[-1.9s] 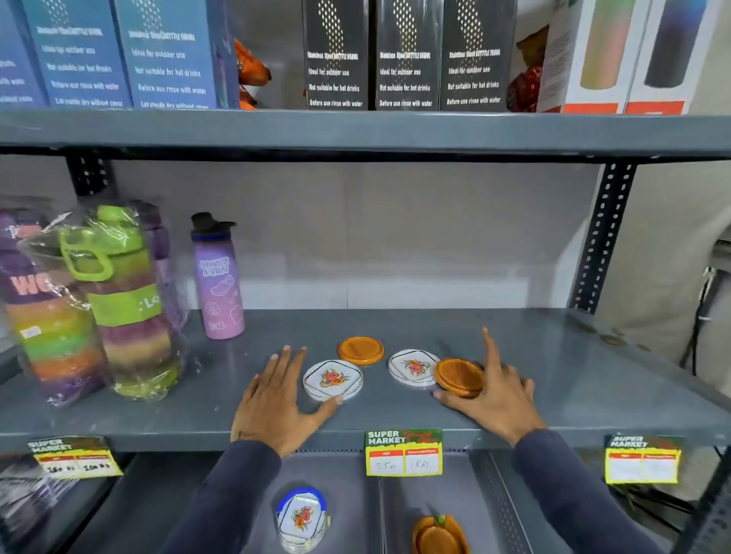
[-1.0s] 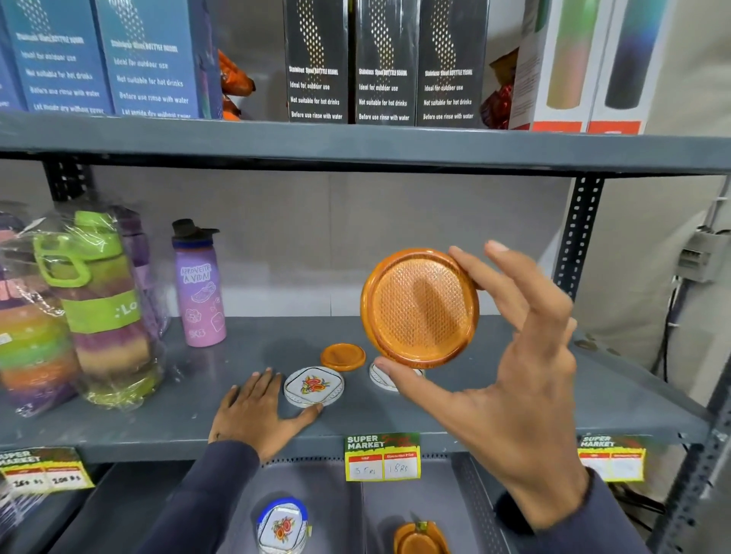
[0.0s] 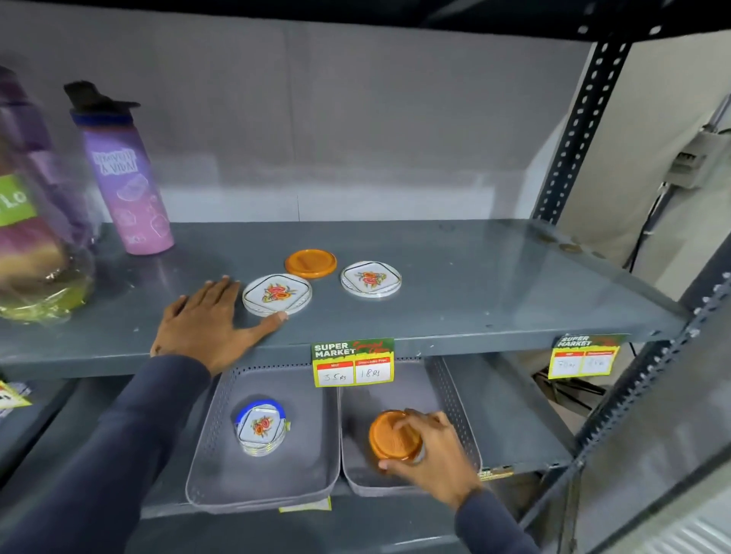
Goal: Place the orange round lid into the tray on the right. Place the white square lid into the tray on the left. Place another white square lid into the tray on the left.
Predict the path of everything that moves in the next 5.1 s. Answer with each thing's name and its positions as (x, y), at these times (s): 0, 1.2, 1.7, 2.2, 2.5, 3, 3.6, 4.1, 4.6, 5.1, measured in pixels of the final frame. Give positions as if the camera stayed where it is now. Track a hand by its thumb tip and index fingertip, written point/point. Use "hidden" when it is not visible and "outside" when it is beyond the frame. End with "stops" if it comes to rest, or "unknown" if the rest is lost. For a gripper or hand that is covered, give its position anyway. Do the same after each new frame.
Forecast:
white floral square lid: (371, 279) (371, 279) (371, 279) (367, 257) (361, 191) (308, 294) (253, 453) (252, 439) (257, 425) (233, 430)
right hand: (379, 472)/(393, 433) (407, 399)/(408, 390) (350, 290)/(391, 236) (348, 285)/(400, 234) (326, 275)/(437, 178) (291, 386)/(375, 276) (242, 483)/(260, 442) (244, 467)/(259, 439) (251, 446)/(260, 411) (237, 406)/(249, 374)

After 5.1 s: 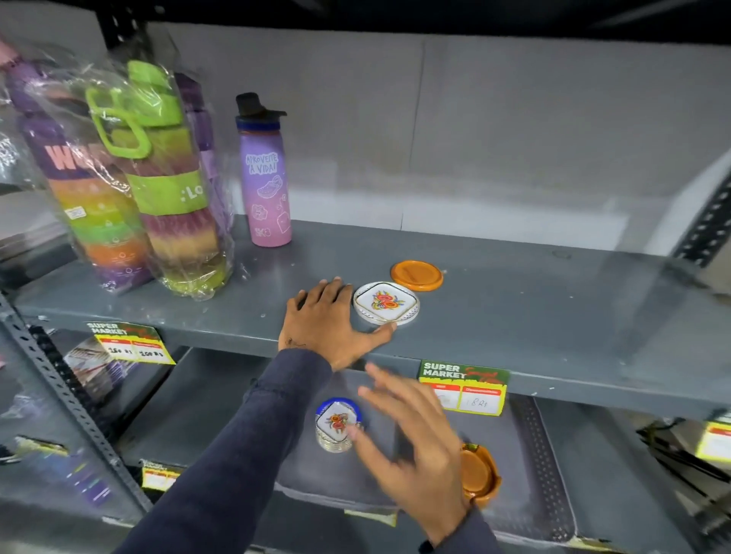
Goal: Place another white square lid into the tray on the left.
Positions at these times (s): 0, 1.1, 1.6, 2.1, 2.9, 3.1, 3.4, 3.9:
white floral square lid: (386, 303) (397, 241) (456, 181) (367, 399) (324, 435) (326, 432) (328, 427) (335, 418)
right hand: (355, 411)/(367, 381) (366, 284)/(444, 206) (378, 297)/(607, 118) (353, 458)/(371, 394) (314, 458)/(329, 424) (317, 459)/(330, 423) (321, 458)/(332, 420) (335, 442)/(339, 406)

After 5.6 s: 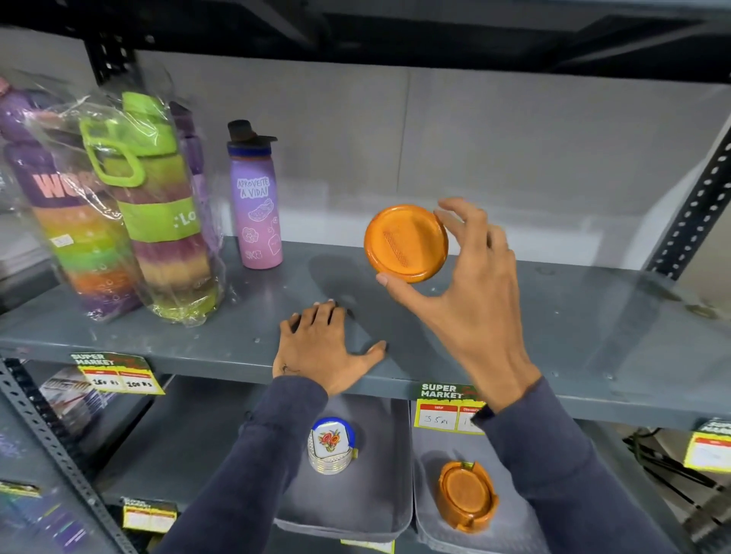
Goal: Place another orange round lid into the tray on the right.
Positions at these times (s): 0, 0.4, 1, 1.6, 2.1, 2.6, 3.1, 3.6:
orange round lid: (405, 243) (429, 297) (479, 412) (468, 488) (465, 486) (465, 487) (457, 486) (455, 490)

